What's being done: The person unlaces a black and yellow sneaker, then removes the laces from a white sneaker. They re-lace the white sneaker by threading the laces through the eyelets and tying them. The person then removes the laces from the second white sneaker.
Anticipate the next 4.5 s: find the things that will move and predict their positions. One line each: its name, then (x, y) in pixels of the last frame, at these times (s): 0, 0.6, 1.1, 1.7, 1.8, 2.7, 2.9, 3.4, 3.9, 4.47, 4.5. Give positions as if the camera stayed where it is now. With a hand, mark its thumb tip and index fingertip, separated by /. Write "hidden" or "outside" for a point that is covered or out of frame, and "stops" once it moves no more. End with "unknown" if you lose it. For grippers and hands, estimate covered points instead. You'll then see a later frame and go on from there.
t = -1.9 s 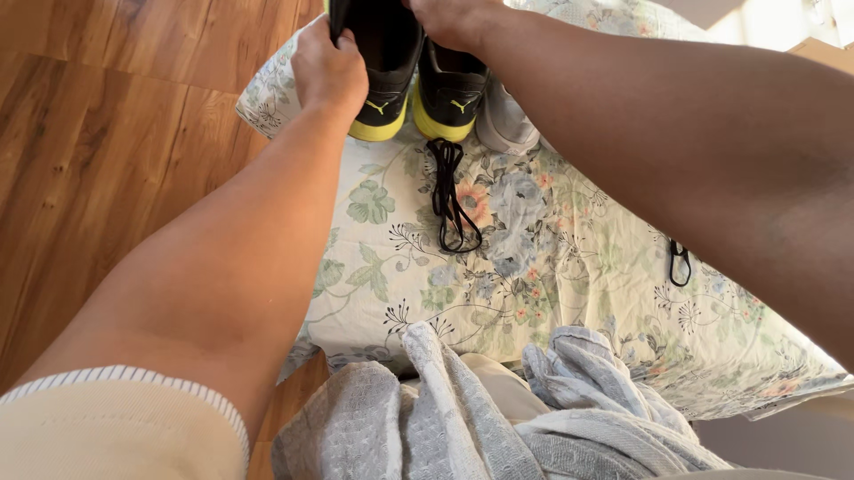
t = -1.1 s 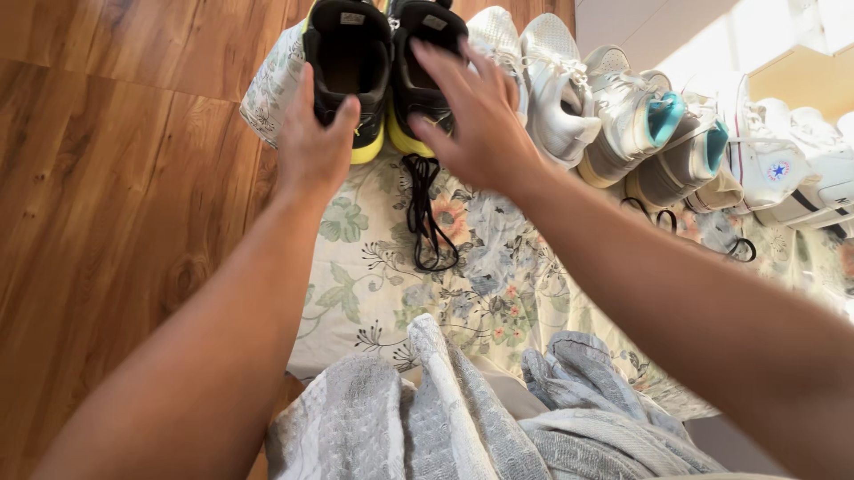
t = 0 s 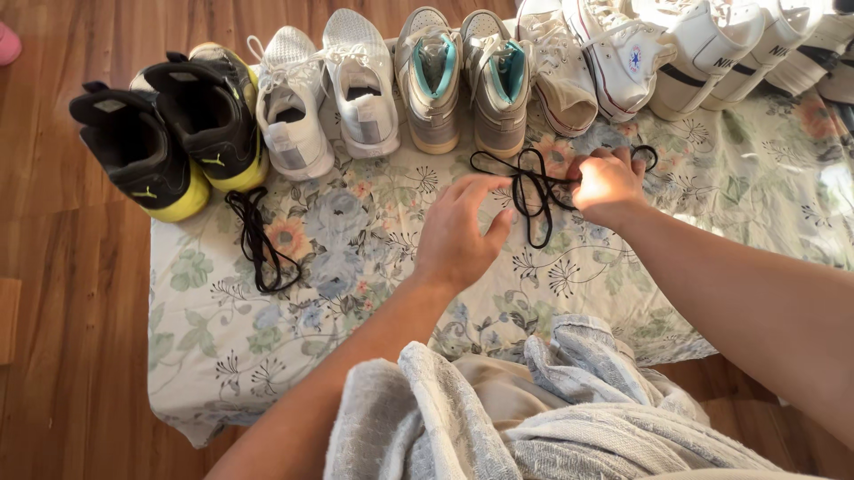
black shoelace: (540, 187) (488, 163) (330, 219) (280, 309) (269, 319) (231, 331) (241, 342) (201, 360) (208, 355) (233, 298) (233, 289)
left hand: (507, 214)/(503, 179) (472, 193)/(483, 204) (267, 176)/(289, 190) (267, 229)/(290, 252) (259, 245)/(277, 264) (241, 287)/(263, 300) (252, 287)/(273, 309) (211, 293)/(250, 347) (239, 323)/(248, 353) (253, 306)/(264, 292) (249, 298)/(259, 285)
right hand: (573, 188)/(566, 172) (600, 79)/(584, 70) (459, 236)/(452, 232) (313, 322)/(289, 274) (304, 324)/(298, 314) (264, 338)/(268, 325) (272, 359)/(290, 339) (239, 345)/(238, 329) (230, 374)/(187, 334) (256, 306)/(257, 292) (252, 297)/(252, 285)

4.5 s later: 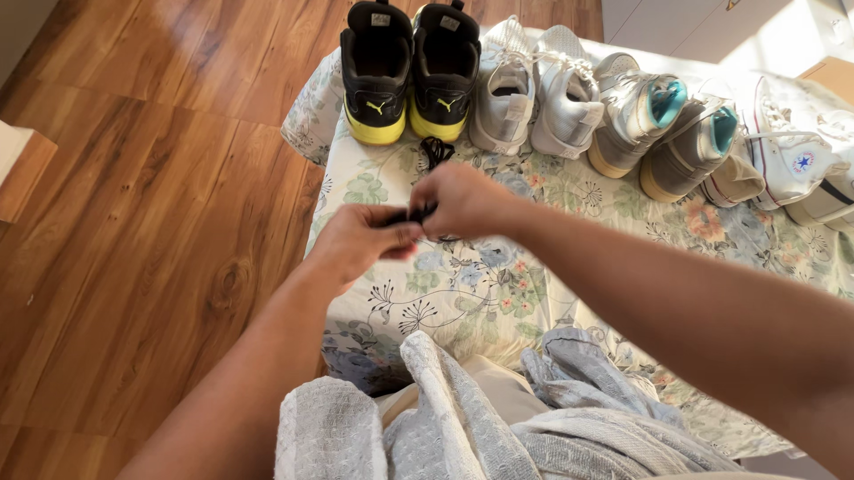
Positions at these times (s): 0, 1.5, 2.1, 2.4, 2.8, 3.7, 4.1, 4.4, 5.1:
black shoelace: (408, 217) (398, 177) (403, 169) (403, 169) (403, 169) (390, 163) (398, 161) (389, 161) (389, 182)
black shoelace: (436, 156) (436, 156) (436, 156) (436, 156) (464, 157) (433, 180) (434, 176) (428, 191) (428, 191)
white knit sneaker: (504, 87) (504, 87) (504, 87) (524, 77) (524, 84) (528, 94) (528, 94) (520, 84) (538, 119)
left hand: (411, 231)/(415, 223) (430, 198)/(369, 160) (444, 200)/(395, 157) (476, 228)/(488, 198) (465, 197)/(464, 189) (379, 173)/(389, 155) (399, 186)/(398, 147) (389, 192)/(382, 159) (390, 203)/(358, 152)
right hand: (419, 232)/(416, 220) (619, 133)/(640, 77) (535, 125)/(533, 76) (522, 128)/(526, 91) (524, 128)/(528, 91) (433, 186)/(430, 164) (439, 166)/(446, 139) (512, 131)/(527, 93) (532, 191)/(549, 169)

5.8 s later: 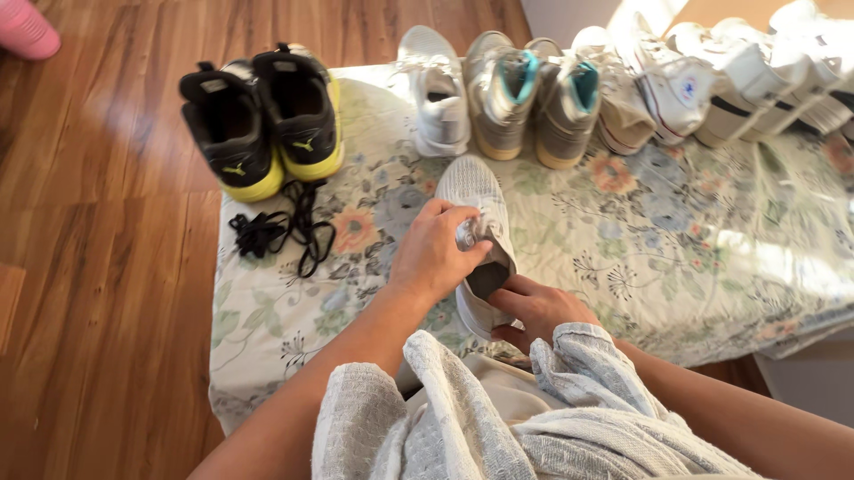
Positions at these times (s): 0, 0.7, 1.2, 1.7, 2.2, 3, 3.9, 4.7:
left hand: (482, 244)/(472, 213) (474, 210)/(467, 197) (273, 64)/(296, 64) (275, 247)/(359, 96) (484, 234)/(484, 218) (472, 225)/(475, 203) (486, 232)/(487, 206) (465, 212)/(458, 187)
right hand: (496, 338)/(479, 294) (505, 223)/(515, 188) (531, 221)/(540, 193) (568, 154)/(558, 143) (485, 232)/(483, 224) (486, 205)/(476, 209) (512, 170)/(502, 174) (492, 244)/(492, 207)

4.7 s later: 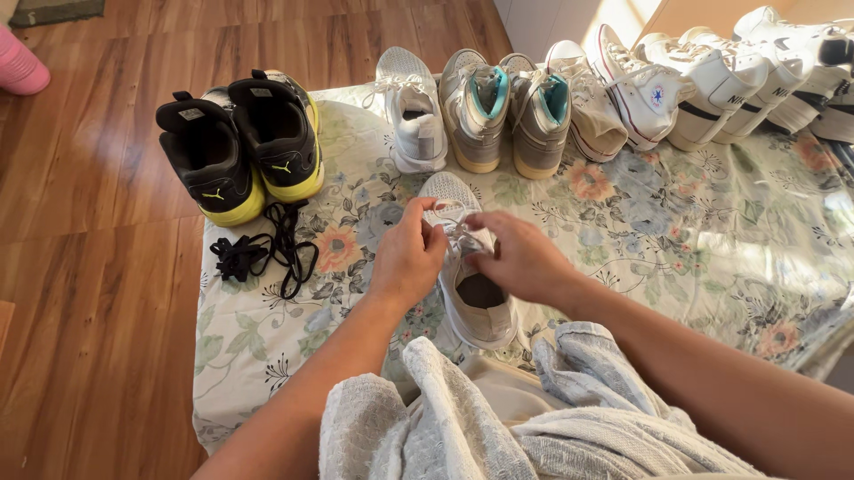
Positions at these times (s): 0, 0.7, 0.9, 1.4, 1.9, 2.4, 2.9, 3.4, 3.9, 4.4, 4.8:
white shoelace: (454, 229) (436, 243) (446, 233) (451, 231) (456, 232) (455, 229) (439, 234) (428, 248) (452, 232) (451, 226) (469, 228)
left hand: (443, 230)/(435, 205) (269, 164)/(240, 158) (429, 261)/(406, 231) (462, 264)/(452, 249) (460, 256)/(449, 246) (452, 251)/(442, 249) (419, 222)/(421, 245) (347, 259)/(323, 252) (460, 255)/(443, 255) (451, 248)/(439, 253) (445, 252)/(435, 256)
right hand: (471, 260)/(471, 222) (472, 259)/(463, 252) (468, 256)/(464, 246) (476, 241)/(475, 236) (475, 243)/(464, 220) (539, 178)/(533, 168) (468, 267)/(463, 235) (461, 256)/(457, 232) (478, 240)/(478, 234) (461, 248)/(458, 226) (520, 194)/(527, 195)

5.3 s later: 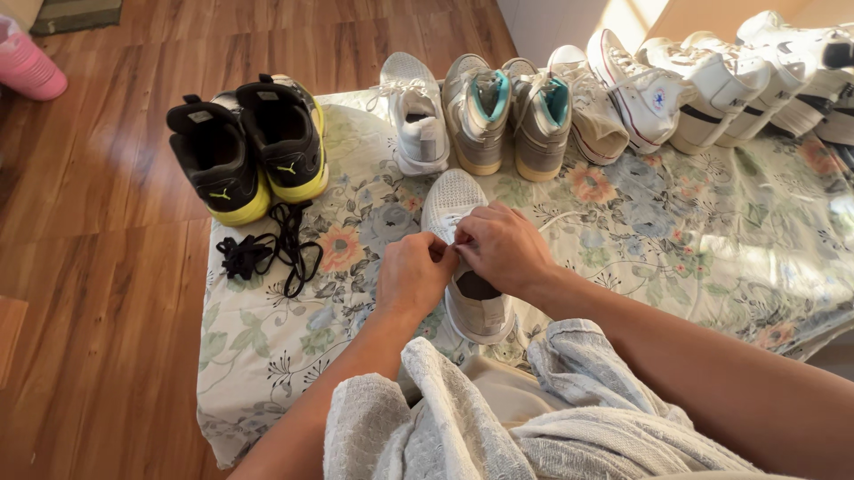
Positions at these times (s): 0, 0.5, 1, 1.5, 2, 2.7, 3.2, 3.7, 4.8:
white shoelace: (452, 229) (483, 220) (459, 220) (467, 221) (451, 223) (469, 218) (443, 216) (470, 223) (455, 218)
left hand: (454, 249)/(446, 250) (452, 250)/(443, 253) (456, 240)/(448, 238) (458, 238)/(447, 238) (441, 239)/(433, 243) (452, 229)/(448, 227) (401, 209)/(392, 191) (464, 243)/(460, 239) (464, 243)/(458, 234)
right hand: (462, 247)/(463, 239) (507, 213)/(519, 209) (467, 246)/(467, 239) (477, 243)/(476, 236) (473, 251)/(469, 247) (479, 268)/(490, 224) (482, 267)/(487, 236) (483, 267)/(489, 237) (480, 255)/(471, 234)

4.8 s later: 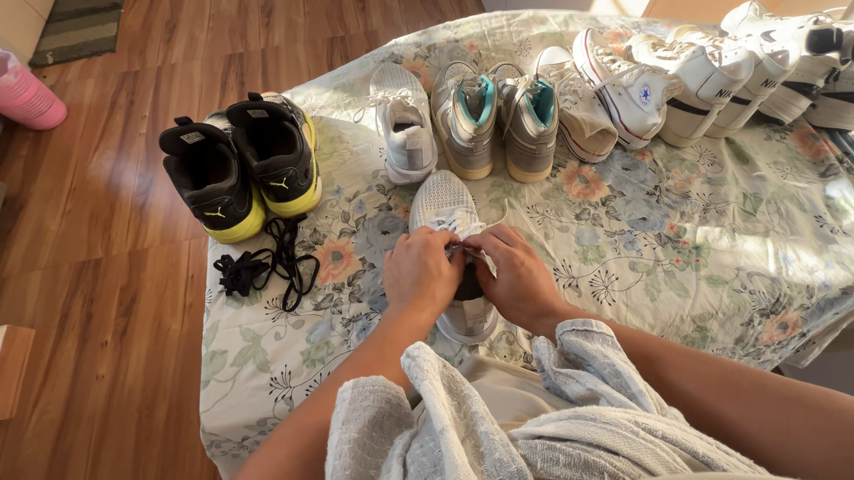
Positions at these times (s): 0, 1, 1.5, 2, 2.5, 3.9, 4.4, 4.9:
white knit sneaker: (454, 257) (448, 258) (483, 250) (460, 259) stops
white shoelace: (451, 227) (443, 230) (423, 259) (452, 234) (446, 232) (443, 239) (470, 232) (471, 229)
left hand: (461, 252)/(454, 242) (445, 252)/(444, 259) (355, 245)/(364, 253) (462, 255)/(433, 222) (438, 252)/(435, 239) (444, 248)/(435, 248) (437, 248)/(431, 246) (463, 253)/(463, 244)
right hand: (477, 263)/(467, 242) (470, 265)/(454, 251) (516, 252)/(516, 245) (488, 256)/(501, 250) (471, 232)/(472, 228) (453, 248)/(450, 237) (541, 184)/(557, 167) (470, 267)/(484, 223)

